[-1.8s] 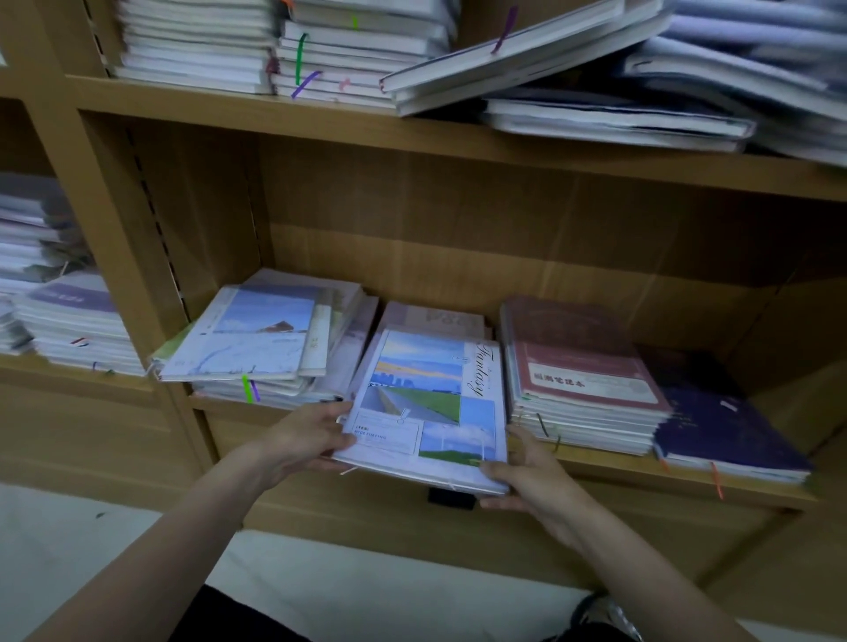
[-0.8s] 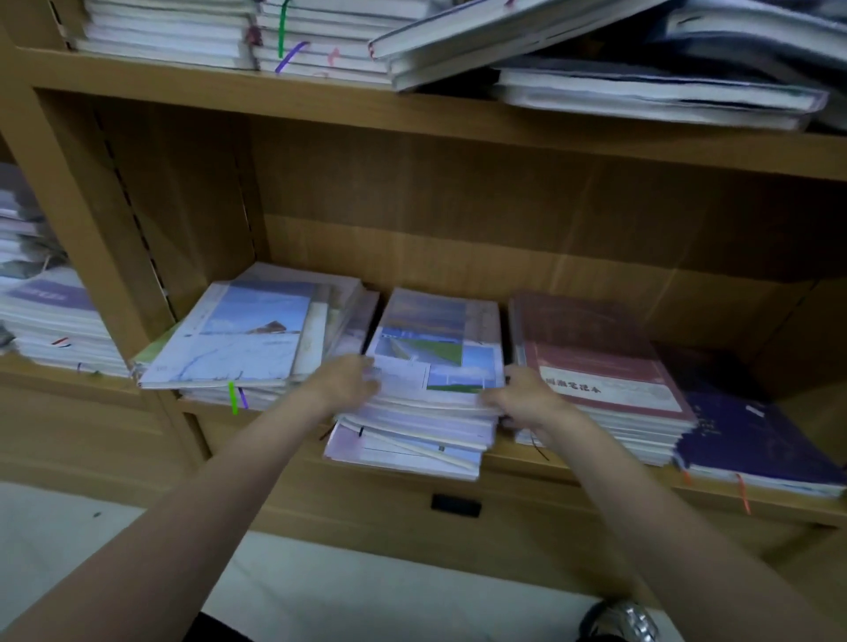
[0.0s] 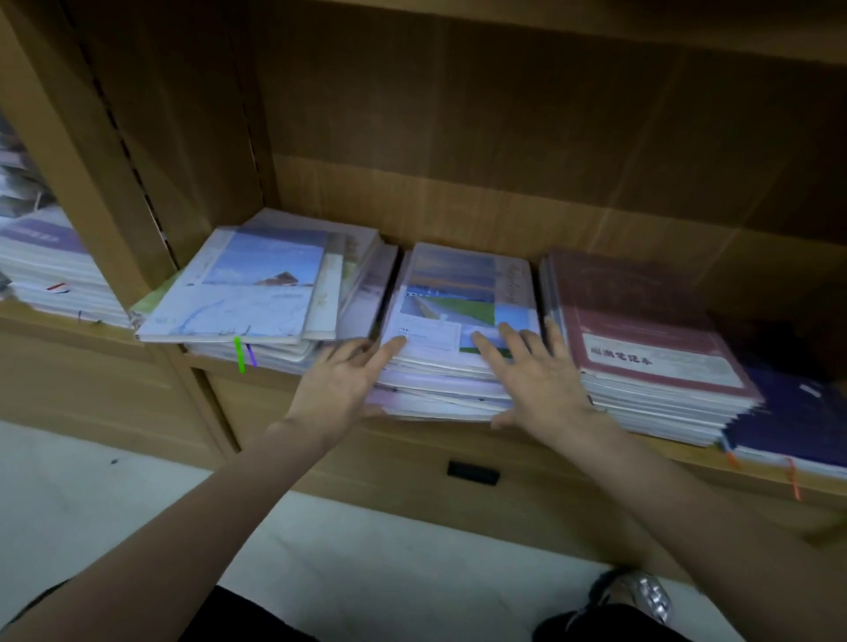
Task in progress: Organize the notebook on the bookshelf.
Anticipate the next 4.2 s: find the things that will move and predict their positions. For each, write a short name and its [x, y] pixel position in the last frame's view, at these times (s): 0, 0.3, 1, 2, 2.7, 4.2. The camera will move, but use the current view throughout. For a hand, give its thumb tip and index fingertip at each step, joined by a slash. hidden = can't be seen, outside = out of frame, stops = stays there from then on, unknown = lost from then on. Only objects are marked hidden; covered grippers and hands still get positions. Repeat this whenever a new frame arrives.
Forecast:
Fantasy notebook with road landscape cover: [463, 302] [461, 300] [484, 234] [485, 215] [469, 270] [455, 302]
white CLOUD diary notebook: hidden hidden [483, 257] [483, 233] [474, 288] hidden
purple sky cover notebook: hidden hidden [452, 336] [467, 278] [471, 309] hidden
left hand: [379, 433]/[398, 340] [380, 385]/[400, 306] [434, 261]/[429, 217] [443, 243]/[439, 200] [423, 308]/[410, 262] [422, 413]/[381, 358]
right hand: [483, 411]/[475, 318] [476, 411]/[471, 313] [479, 374]/[491, 362] [526, 262]/[531, 242] [530, 305]/[543, 303] [507, 404]/[523, 374]

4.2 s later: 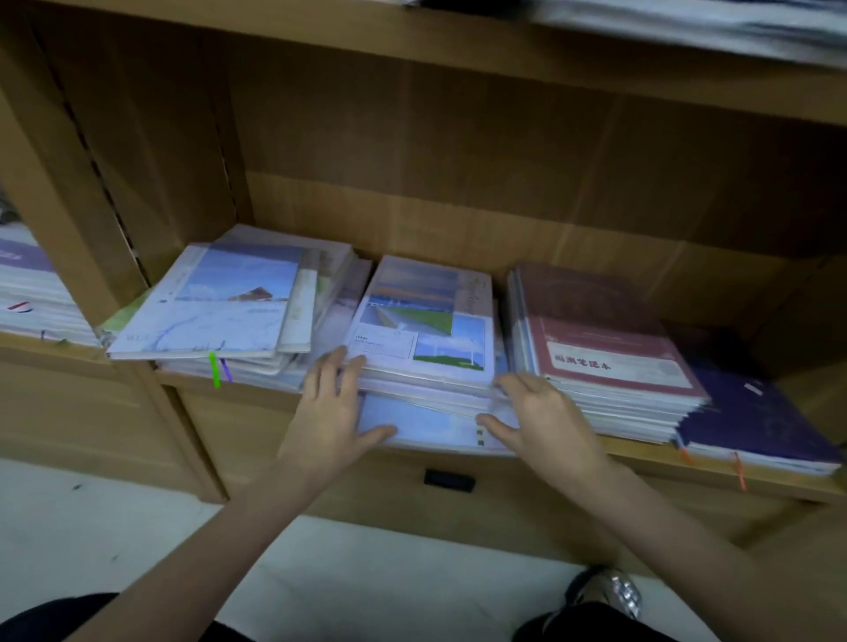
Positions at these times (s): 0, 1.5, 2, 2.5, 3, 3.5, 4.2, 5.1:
snowy mountain notebook with green ribbon: [212, 300] [212, 300] [241, 288] [370, 270] [302, 295] [160, 226] [160, 226] hidden
pale sketch notebook with purple ribbon: [302, 308] [302, 308] [299, 313] [296, 318] [303, 363] hidden hidden hidden
blue notebook with cloud and house cover: hidden hidden outside outside outside outside [569, 102] [313, 303]
left hand: [396, 423]/[356, 371] [296, 379]/[299, 379] [237, 375]/[233, 308] [238, 352]/[237, 311] [228, 320]/[233, 308] [277, 46]/outside [508, 219]/[649, 92] [245, 297]/[225, 279]
right hand: [477, 411]/[492, 382] [351, 329]/[365, 305] [288, 300]/[309, 318] [448, 278]/[436, 274] [367, 344]/[355, 344] [653, 127]/[644, 67] [759, 10]/outside [381, 296]/[387, 282]

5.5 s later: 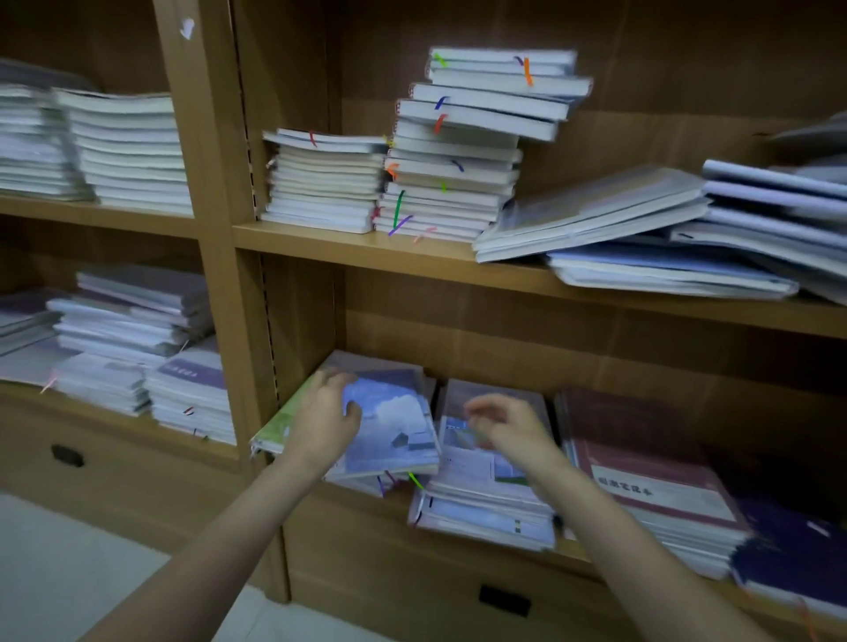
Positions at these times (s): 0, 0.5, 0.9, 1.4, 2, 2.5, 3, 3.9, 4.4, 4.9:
blue notebook with cloud and house cover: [384, 424] [416, 444] stops
Country notebooks with wheat field cover: [593, 212] [584, 216] [578, 217] [586, 201] [632, 229] [571, 411] [566, 498] [499, 451] [499, 445] [493, 400]
left hand: [350, 398]/[350, 374] [548, 262]/[553, 209] [524, 236]/[562, 190] [536, 235]/[540, 190] [573, 255]/[582, 263] [480, 450]/[470, 378] [493, 500]/[487, 441] [446, 506]/[469, 442] [443, 503]/[465, 427] [457, 416]/[458, 387]
right hand: [470, 415]/[461, 409] [749, 244]/[750, 232] [693, 169]/[693, 189] [709, 130]/[717, 126] outside/[821, 79] [641, 532]/[638, 485] [623, 569]/[627, 528] [545, 527]/[533, 468] [533, 507]/[528, 475] [554, 393]/[539, 381]

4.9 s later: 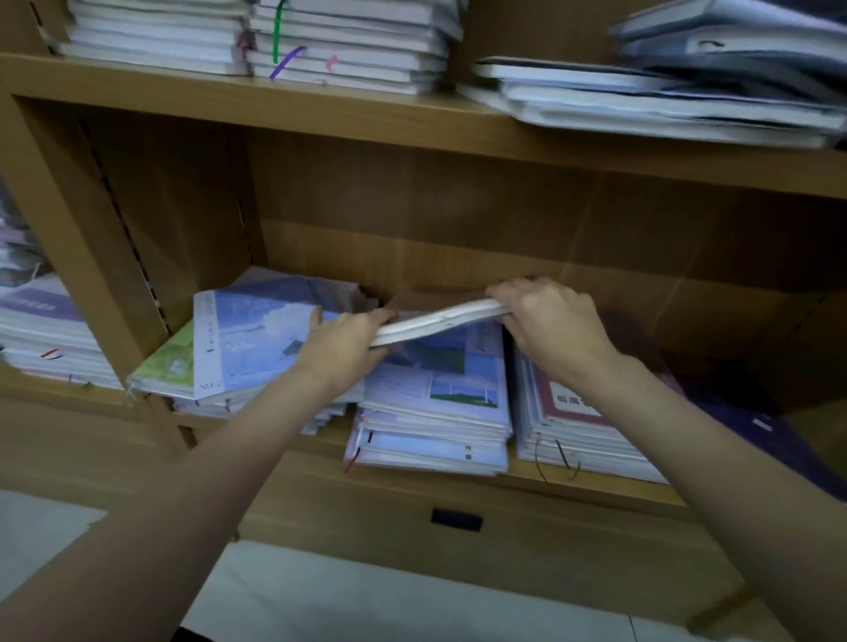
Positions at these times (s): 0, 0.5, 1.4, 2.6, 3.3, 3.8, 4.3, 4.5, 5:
Country notebooks with wheat field cover: [439, 318] [442, 354] stops
palace-cover notebook and pink notebook pair: outside outside outside outside outside [725, 174] [618, 353] [574, 397] outside
left hand: [394, 339]/[396, 304] [396, 411]/[393, 349] outside outside outside [623, 181]/[642, 117] [526, 323]/[508, 256] [503, 353]/[493, 286] outside
right hand: [509, 303]/[491, 289] [483, 417]/[467, 374] outside outside unknown

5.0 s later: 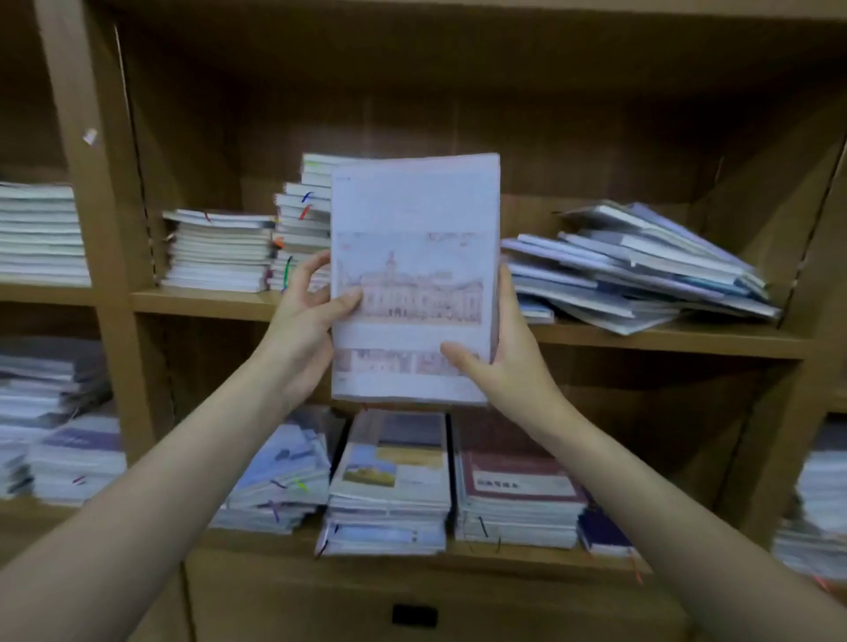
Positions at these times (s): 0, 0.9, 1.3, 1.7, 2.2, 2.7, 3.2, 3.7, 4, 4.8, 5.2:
palace-cover notebook and pink notebook pair: [414, 281] [488, 238] [482, 238] [469, 226] [453, 211] [444, 259] [423, 266] stops
white and dark green calligraphy notebook: [561, 290] [561, 290] [561, 290] [561, 290] [540, 212] [539, 210] [525, 279] [491, 284] [447, 355] [520, 469] [504, 458]
white and lavender notebooks with teal band: [615, 267] [615, 267] [615, 267] [615, 267] [661, 229] [675, 232] [618, 265] stops
left hand: [361, 293]/[343, 252] [484, 265]/[489, 235] [462, 251]/[473, 224] [441, 238]/[443, 216] [432, 225]/[434, 182] [457, 276]/[458, 255] [497, 257]/[501, 258] [446, 269]/[460, 267] [386, 422]/[391, 395] [485, 515]/[469, 463] [476, 496]/[465, 462]
right hand: [436, 330]/[480, 246] [517, 248]/[523, 231] [533, 295]/[518, 258] [522, 292]/[518, 253] [547, 181]/[547, 156] [556, 164]/[563, 151] [548, 287]/[541, 273] [542, 281]/[552, 258] [498, 413]/[535, 364] [552, 503]/[573, 479] [559, 503]/[558, 472]

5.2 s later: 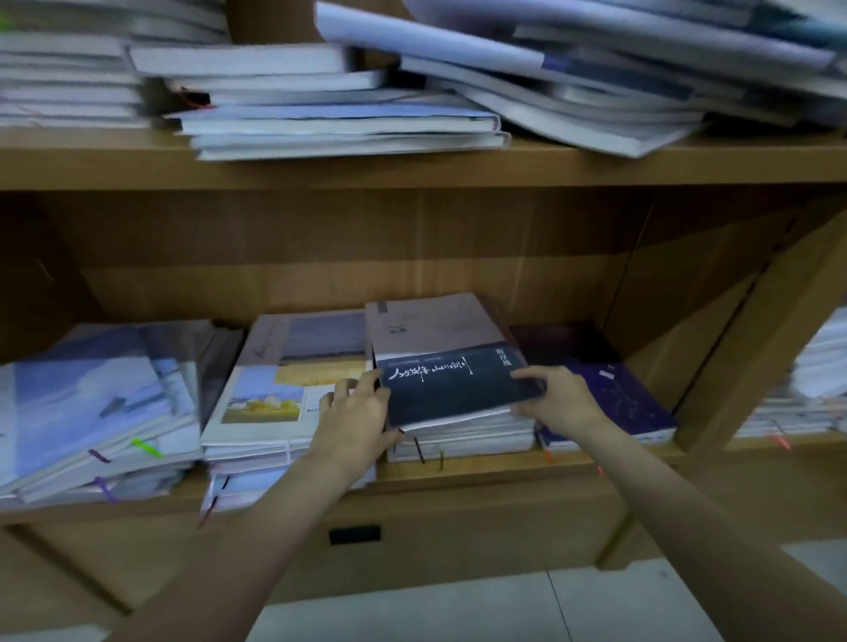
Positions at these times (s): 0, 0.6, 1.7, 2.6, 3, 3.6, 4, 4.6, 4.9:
white and lavender notebooks with teal band: [622, 33] [622, 33] [622, 33] [622, 33] [616, 20] outside outside [507, 287] [385, 414]
left hand: [404, 420]/[390, 378] [329, 277]/[365, 255] outside outside outside outside [330, 2]/outside [431, 333]/[414, 251] [304, 472]/[319, 407]
right hand: [510, 411]/[509, 372] [575, 247]/[564, 203] outside outside [581, 23]/outside outside unknown

